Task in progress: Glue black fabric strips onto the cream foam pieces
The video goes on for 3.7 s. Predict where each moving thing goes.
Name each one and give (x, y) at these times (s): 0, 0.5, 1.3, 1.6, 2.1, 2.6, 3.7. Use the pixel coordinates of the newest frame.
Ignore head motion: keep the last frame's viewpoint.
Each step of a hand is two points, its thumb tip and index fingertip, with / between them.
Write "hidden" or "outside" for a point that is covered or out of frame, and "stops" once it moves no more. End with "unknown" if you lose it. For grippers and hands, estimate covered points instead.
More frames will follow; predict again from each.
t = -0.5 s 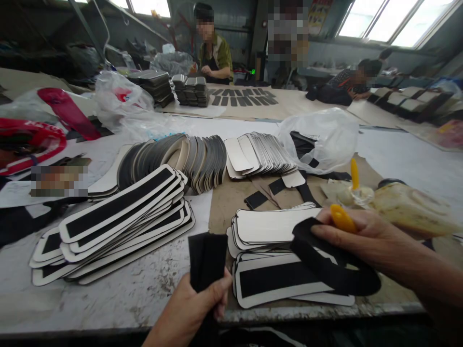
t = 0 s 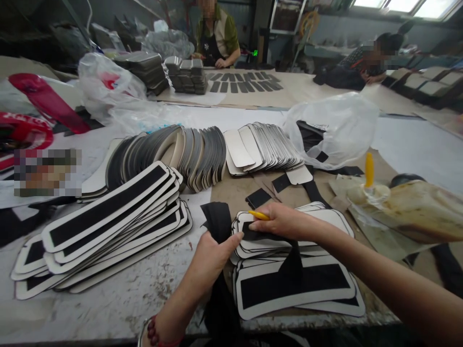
yellow-handled glue brush: (260, 216) (256, 217) (350, 221) (333, 215) (327, 215) (362, 221) (380, 228)
cream foam piece: (297, 237) (297, 237) (297, 237) (297, 237) (297, 237) (297, 237) (288, 230)
black fabric strip: (289, 260) (290, 261) (287, 230) (281, 230) (281, 230) (284, 229) (287, 231)
left hand: (245, 229)/(242, 217) (243, 226)/(240, 213) (246, 227)/(241, 226) (247, 228)/(240, 226) (251, 230)/(241, 228) (246, 232)/(236, 226) (244, 231)/(236, 230)
right hand: (251, 228)/(261, 232) (249, 227)/(258, 232) (330, 223)/(339, 232) (322, 217)/(331, 220) (318, 217)/(327, 218) (354, 215)/(351, 223) (356, 211)/(357, 226)

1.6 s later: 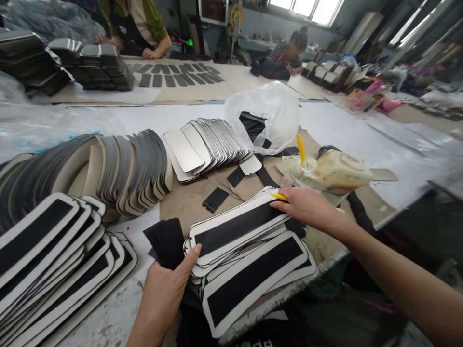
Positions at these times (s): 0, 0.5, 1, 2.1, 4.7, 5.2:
yellow-handled glue brush: (281, 198) (277, 198) (301, 196) (312, 199) (324, 226) (321, 228)
cream foam piece: (239, 228) (239, 228) (239, 228) (241, 230) (250, 263) (247, 264)
black fabric strip: (239, 228) (238, 228) (241, 226) (243, 228) (245, 258) (244, 259)
right hand: (272, 202)/(280, 202) (270, 203)/(277, 201) (294, 193)/(294, 200) (294, 190)/(297, 203) (303, 224)/(311, 236) (297, 226)/(316, 240)

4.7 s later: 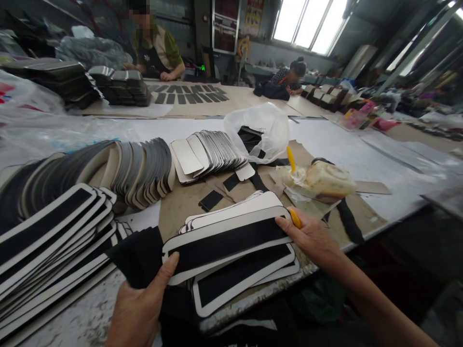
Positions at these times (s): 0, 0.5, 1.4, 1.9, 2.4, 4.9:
yellow-handled glue brush: (296, 220) (293, 221) (291, 219) (293, 229) (292, 246) (301, 254)
bunch of black fabric strips: hidden hidden (136, 261) (139, 264) (146, 267) (147, 319)
cream foam piece: (228, 244) (227, 245) (222, 248) (226, 245) (239, 241) (249, 282)
black fabric strip: (228, 245) (227, 246) (223, 249) (227, 245) (241, 240) (249, 281)
right hand: (278, 217)/(286, 229) (273, 219)/(289, 232) (272, 217)/(280, 230) (273, 217)/(273, 223) (275, 214)/(281, 224) (285, 257)/(298, 270)

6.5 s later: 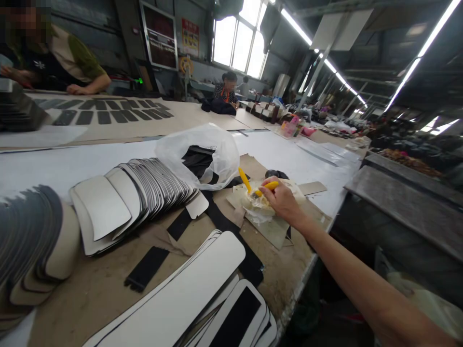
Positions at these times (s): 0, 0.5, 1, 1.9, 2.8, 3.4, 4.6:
yellow-handled glue brush: (266, 188) (257, 190) (293, 201) (200, 308) (225, 284) (276, 265) (253, 236)
right hand: (261, 187)/(263, 188) (252, 193)/(253, 192) (291, 189)/(291, 194) (202, 288)/(204, 292) (221, 272)/(225, 272) (272, 260)/(269, 261) (245, 237)/(250, 238)

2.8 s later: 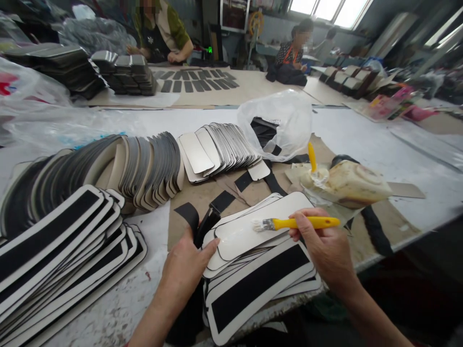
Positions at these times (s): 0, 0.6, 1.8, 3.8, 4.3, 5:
yellow-handled glue brush: (297, 224) (368, 219) (325, 201) hidden hidden (342, 246)
bunch of black fabric strips: (201, 229) (196, 233) (197, 236) hidden hidden (123, 337)
right hand: (297, 213)/(295, 217) (364, 214)/(360, 214) (318, 199)/(318, 204) unknown

